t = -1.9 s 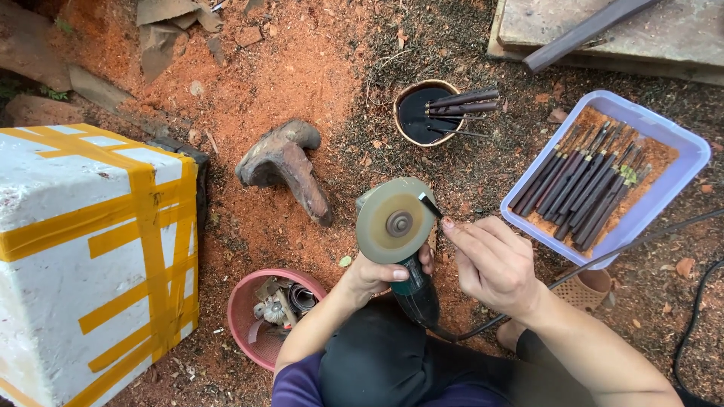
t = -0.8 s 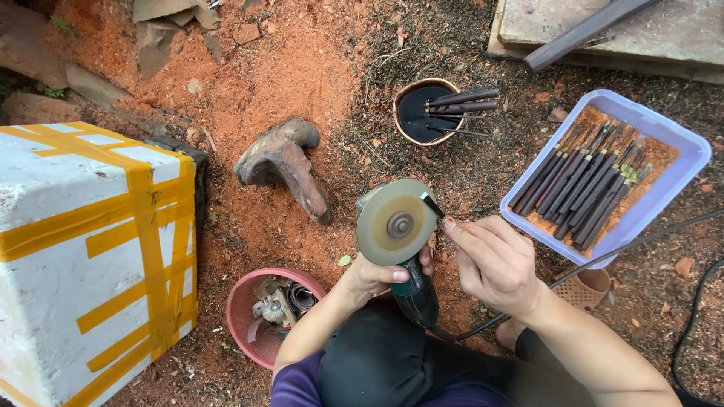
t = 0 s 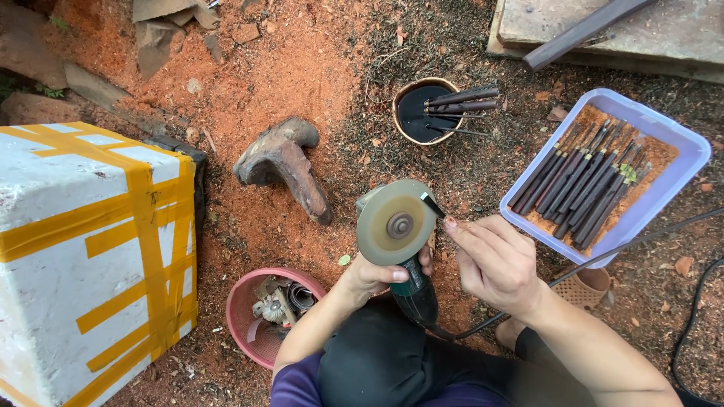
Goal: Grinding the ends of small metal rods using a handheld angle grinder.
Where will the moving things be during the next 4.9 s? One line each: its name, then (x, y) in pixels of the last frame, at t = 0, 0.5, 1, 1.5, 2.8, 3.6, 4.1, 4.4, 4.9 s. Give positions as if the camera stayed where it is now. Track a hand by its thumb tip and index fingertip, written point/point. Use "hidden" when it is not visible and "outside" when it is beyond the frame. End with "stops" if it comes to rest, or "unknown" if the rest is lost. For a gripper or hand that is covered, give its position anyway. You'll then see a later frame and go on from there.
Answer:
teal angle grinder with yellow disc: (404, 256) (404, 256) (403, 256) (383, 249) (359, 248) (369, 248) (393, 244) stops
thin dark metal chisel rod: (441, 216) (441, 216) (439, 219) (488, 233) hidden hidden hidden hidden hidden
dark metal chisel rod with flared tip: hidden hidden hidden hidden hidden (467, 173) (460, 206) (433, 209) (425, 206)
left hand: (408, 282)/(422, 257) (408, 282)/(422, 258) (408, 282)/(423, 255) (388, 269)/(405, 229) (366, 269)/(380, 230) (375, 268)/(392, 230) (398, 268)/(414, 230) (401, 268)/(416, 234) (400, 269)/(414, 238)
right hand: (463, 235)/(443, 233) (463, 235)/(442, 233) (460, 240)/(439, 234) (497, 242)/(498, 216) (436, 121)/(439, 125) (464, 181)/(458, 175) (472, 229)/(466, 213) (448, 234)/(437, 223) (443, 229)/(426, 221)

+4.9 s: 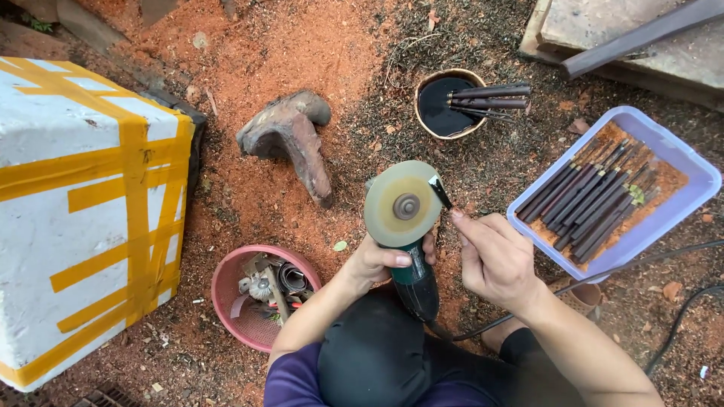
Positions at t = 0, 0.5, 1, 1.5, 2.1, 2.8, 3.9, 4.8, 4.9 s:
right hand: (464, 229)/(448, 220) (464, 231)/(450, 221) (466, 230)/(450, 220) (467, 231)/(448, 222) (467, 232)/(450, 223) (473, 231)/(455, 224) (483, 231)/(459, 224) stops

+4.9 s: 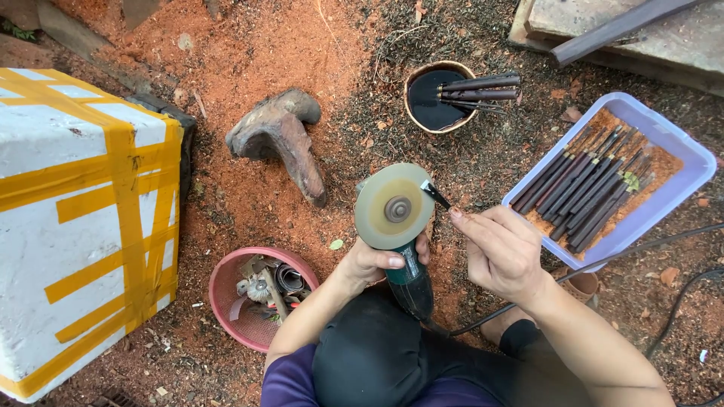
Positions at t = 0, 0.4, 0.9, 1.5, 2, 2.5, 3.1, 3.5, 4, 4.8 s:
teal angle grinder with yellow disc: (400, 242) (402, 243) (405, 243) (405, 242) (405, 242) (406, 242) (402, 242) (402, 242) (361, 235) (360, 236)
dark metal chisel rod with flared tip: (445, 202) (444, 202) (445, 202) (445, 201) (445, 201) (446, 202) (447, 203) (445, 204) (487, 218) (452, 121)
left hand: (403, 267)/(420, 240) (406, 268)/(421, 242) (409, 268)/(423, 241) (409, 268)/(424, 239) (409, 267)/(425, 238) (410, 267)/(425, 239) (407, 268)/(422, 239) (405, 269)/(423, 238) (367, 256)/(386, 216) (366, 258)/(384, 220)
right hand: (472, 227)/(451, 222) (473, 226)/(449, 221) (471, 224)/(450, 221) (468, 223)/(448, 219) (471, 222)/(449, 219) (472, 223)/(449, 219) (472, 223)/(448, 219) (471, 227)/(448, 220) (496, 226)/(482, 208) (456, 128)/(454, 122)

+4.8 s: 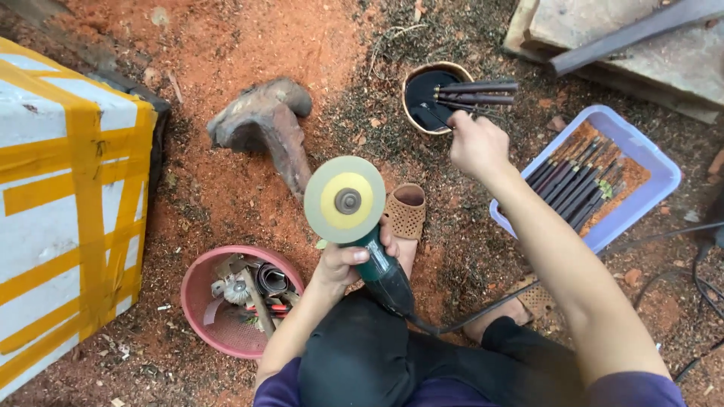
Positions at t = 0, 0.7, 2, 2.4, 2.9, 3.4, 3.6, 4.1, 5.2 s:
teal angle grinder with yellow disc: (363, 239) (353, 237) (385, 243) (388, 243) (394, 239) stops
thin dark metal chisel rod: hidden hidden (502, 215) (496, 218) (455, 205) (434, 203) stops
left hand: (370, 261)/(387, 222) (359, 259)/(376, 221) (390, 266)/(408, 228) (391, 267)/(410, 228) (398, 264)/(416, 227) (403, 265)/(418, 238) stops
right hand: (453, 131)/(451, 126) (457, 104)/(460, 105) (502, 230)/(511, 214) (506, 235)/(508, 219) (459, 231)/(457, 223) (443, 230)/(436, 222) (443, 231)/(434, 221) (444, 234)/(434, 226) (447, 236)/(436, 228)

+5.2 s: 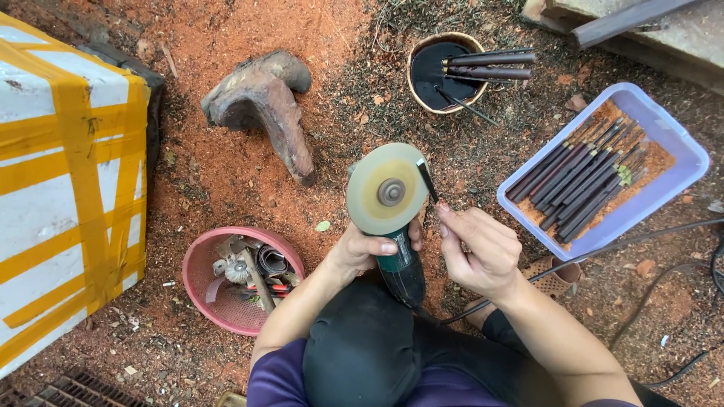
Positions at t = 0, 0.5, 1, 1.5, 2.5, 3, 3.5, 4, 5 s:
teal angle grinder with yellow disc: (393, 227) (390, 229) (391, 231) (389, 231) (392, 232) (385, 231) (379, 235) (384, 233) (392, 229)
left hand: (399, 254)/(417, 221) (394, 255)/(414, 218) (396, 255)/(419, 215) (395, 255)/(417, 216) (395, 254)/(418, 215) (389, 256)/(412, 217) (381, 258)/(406, 219) (386, 259)/(409, 219) (394, 255)/(416, 219)

